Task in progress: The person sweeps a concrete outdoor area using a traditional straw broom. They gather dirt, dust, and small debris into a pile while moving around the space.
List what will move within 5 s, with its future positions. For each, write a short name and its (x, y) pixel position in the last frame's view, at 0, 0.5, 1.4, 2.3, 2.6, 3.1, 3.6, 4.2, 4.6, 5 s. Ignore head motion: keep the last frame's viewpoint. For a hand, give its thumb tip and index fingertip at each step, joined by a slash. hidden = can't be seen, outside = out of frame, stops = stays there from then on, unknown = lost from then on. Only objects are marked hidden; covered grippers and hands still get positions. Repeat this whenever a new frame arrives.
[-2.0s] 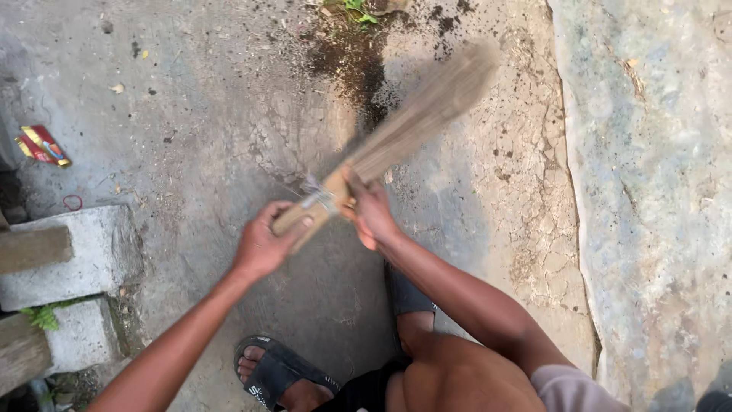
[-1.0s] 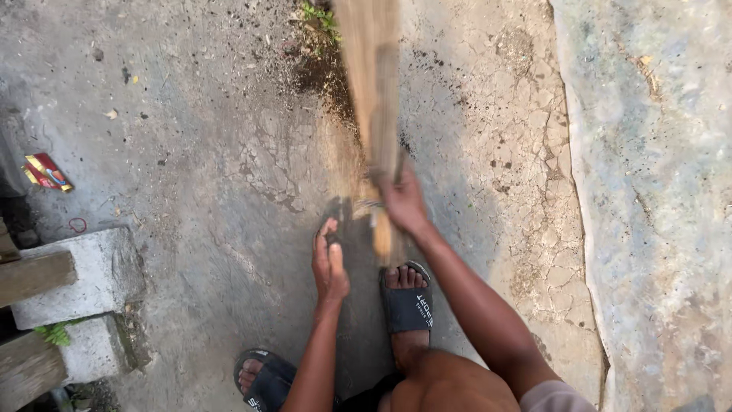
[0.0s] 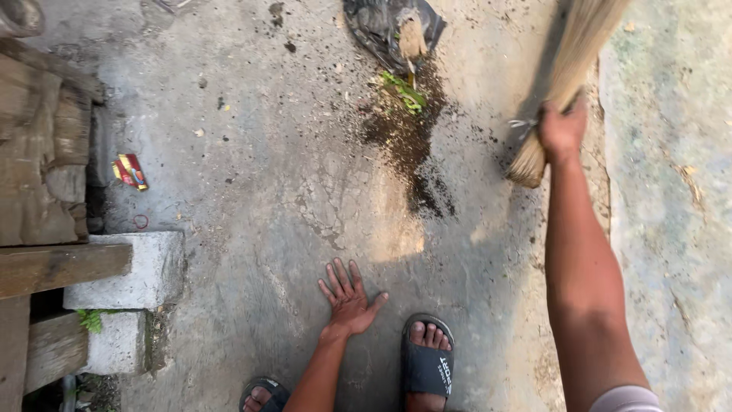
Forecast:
straw broom: (568, 69) (484, 104) (441, 212) (415, 222) (498, 260) (399, 187) (560, 222) (466, 174) (436, 154) (379, 97)
pile of dirt and small debris: (403, 135) (403, 135) (381, 126) (333, 117) (334, 115) (324, 126) (294, 139) (294, 139) (294, 139) (323, 97)
left hand: (386, 295)/(348, 262) (386, 300)/(348, 267) (378, 289)/(350, 259) (299, 294)/(265, 296) (309, 285)/(272, 286) (311, 282)/(269, 285) (320, 286)/(276, 286) (301, 307)/(271, 299) (306, 319)/(283, 308) (272, 312)/(248, 292)
right hand: (548, 93)/(581, 69) (480, 148)/(509, 112) (420, 258)/(430, 241) (417, 269)/(432, 248) (471, 278)/(480, 269) (422, 256)/(436, 218) (604, 215)/(572, 197) (475, 181)/(477, 150) (462, 170)/(474, 141) (396, 122)/(422, 100)

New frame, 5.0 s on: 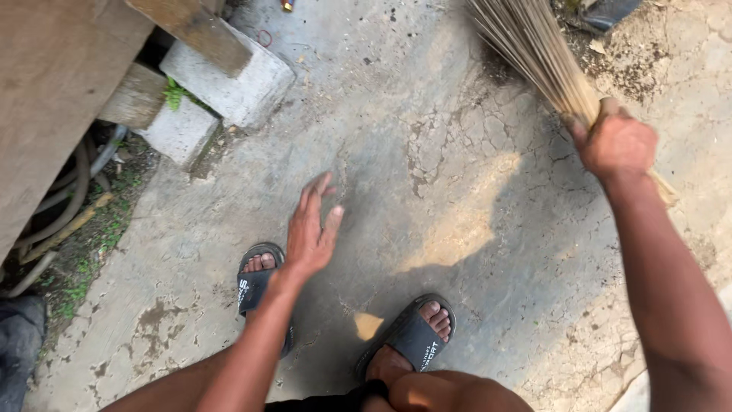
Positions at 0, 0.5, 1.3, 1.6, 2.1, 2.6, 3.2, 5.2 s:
straw broom: (566, 86) (416, 198) (424, 100) (366, 89) (433, 88) (446, 83) (459, 11) (435, 91)
left hand: (340, 207)/(327, 174) (266, 178)/(263, 146) (307, 156)/(311, 149) (332, 179)/(337, 169) (332, 184)/(339, 176) (324, 176)/(329, 162) (321, 167)/(324, 154) (317, 172)/(321, 163)
right hand: (561, 122)/(602, 119) (441, 207)/(441, 178) (440, 139)/(466, 118) (379, 112)/(386, 80) (433, 118)/(457, 74) (463, 120)/(481, 86) (461, 41)/(487, 17) (457, 120)/(467, 88)

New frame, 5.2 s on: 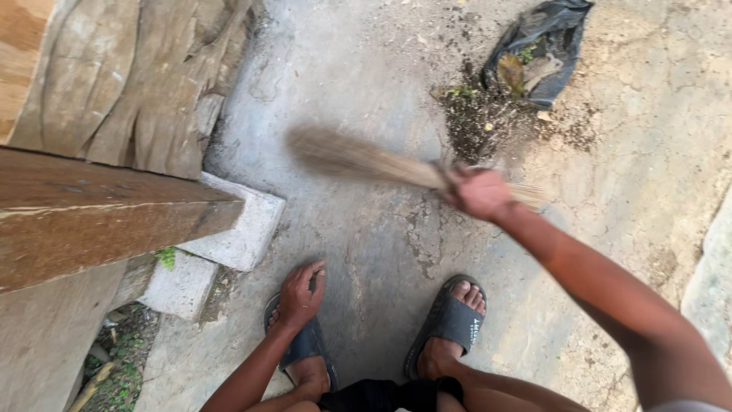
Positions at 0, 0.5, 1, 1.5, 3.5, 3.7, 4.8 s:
straw broom: (412, 173) (481, 124) (543, 196) (526, 176) (510, 187) (489, 127) (443, 121)
pile of dirt and small debris: (483, 120) (483, 120) (483, 120) (483, 120) (483, 120) (494, 77) (472, 78)
green leafy sprig: (460, 93) (460, 93) (460, 93) (460, 93) (460, 93) (505, 38) outside
left hand: (321, 273)/(322, 262) (319, 272)/(320, 262) (317, 273)/(317, 264) (314, 272)/(314, 264) (382, 191)/(387, 174) (380, 184)/(384, 171) (335, 84)/(324, 64)
right hand: (440, 197)/(439, 164) (497, 162)/(512, 127) (553, 213)/(560, 177) (541, 203)/(556, 172) (505, 196)/(482, 190) (475, 141)/(460, 149) (417, 121)/(415, 129)

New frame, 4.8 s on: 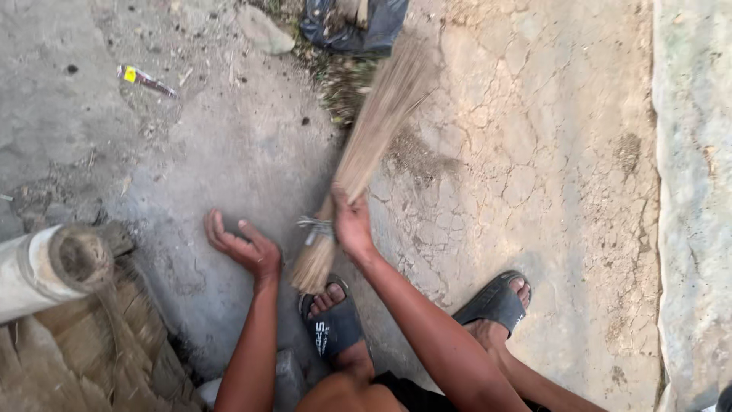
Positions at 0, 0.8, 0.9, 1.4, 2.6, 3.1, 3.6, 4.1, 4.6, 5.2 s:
straw broom: (358, 164) (394, 224) (321, 172) (341, 236) (406, 179) (507, 141) (581, 243) (463, 200) (498, 254) (495, 278)
pile of dirt and small debris: (352, 92) (352, 93) (365, 112) (304, 64) stops
left hand: (240, 217)/(213, 208) (241, 215)/(223, 202) (241, 214)/(226, 200) (236, 216)/(222, 200) (241, 218)/(226, 203) (256, 211)/(241, 198) (256, 213)/(241, 203) (255, 214)/(242, 205) (258, 213)/(248, 204) (262, 211)/(251, 201)
right hand: (336, 187)/(339, 185) (373, 232)/(364, 233) (308, 199)/(305, 200) (324, 234)/(320, 229) (380, 219)/(367, 225) (480, 168)/(514, 156) (551, 256)/(565, 254) (452, 245)/(469, 224) (487, 247)/(485, 245) (481, 275)/(482, 276)

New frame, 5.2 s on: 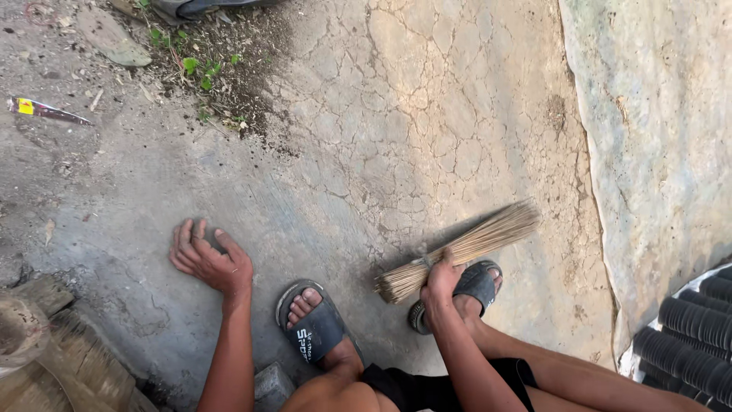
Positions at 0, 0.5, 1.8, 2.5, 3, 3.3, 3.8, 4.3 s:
straw broom: (460, 250) (343, 199) (550, 106) (456, 9) (348, 34) outside outside (479, 6)
left hand: (215, 229)/(201, 221) (217, 228)/(195, 218) (217, 231)/(197, 222) (248, 304)/(230, 293) (285, 302)/(274, 290) (291, 320)/(283, 308) (297, 328)/(290, 316) (291, 308)/(283, 298)
right hand: (447, 249)/(448, 250) (345, 256)/(365, 224) (553, 147)/(575, 104) (465, 62)/(472, 27) (400, 73)/(390, 32) outside (297, 13)/outside (464, 32)/(468, 18)

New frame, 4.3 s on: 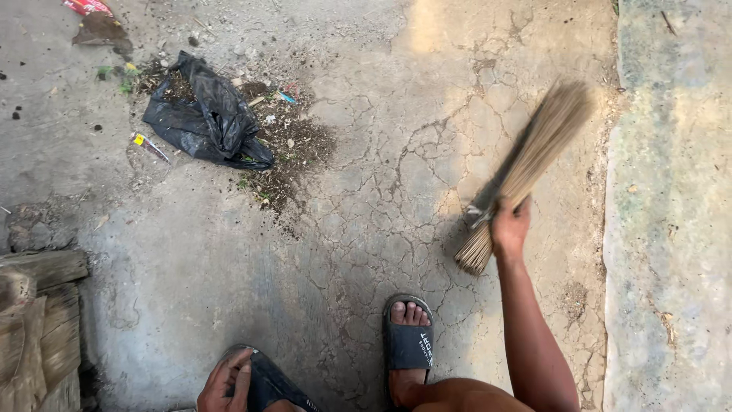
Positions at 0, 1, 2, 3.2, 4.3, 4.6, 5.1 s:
straw broom: (520, 177) (379, 201) (318, 242) (358, 99) (255, 92) (289, 143) (234, 86)
black plastic bag: (206, 114) (206, 114) (176, 121) (60, 14) stops
pile of dirt and small debris: (288, 154) (288, 154) (237, 134) (254, 123) (122, 130) stops
left hand: (244, 364)/(244, 351) (255, 314)/(250, 298) (229, 316)/(224, 303) (220, 285)/(211, 273) (247, 311)/(215, 326) (242, 329)/(208, 347) (255, 347)/(223, 364)
right hand: (498, 194)/(510, 183) (359, 239)/(381, 215) (323, 287)/(328, 263) (372, 89)/(345, 79) (285, 83)/(254, 59) (314, 122)/(298, 95) (270, 82)/(257, 50)

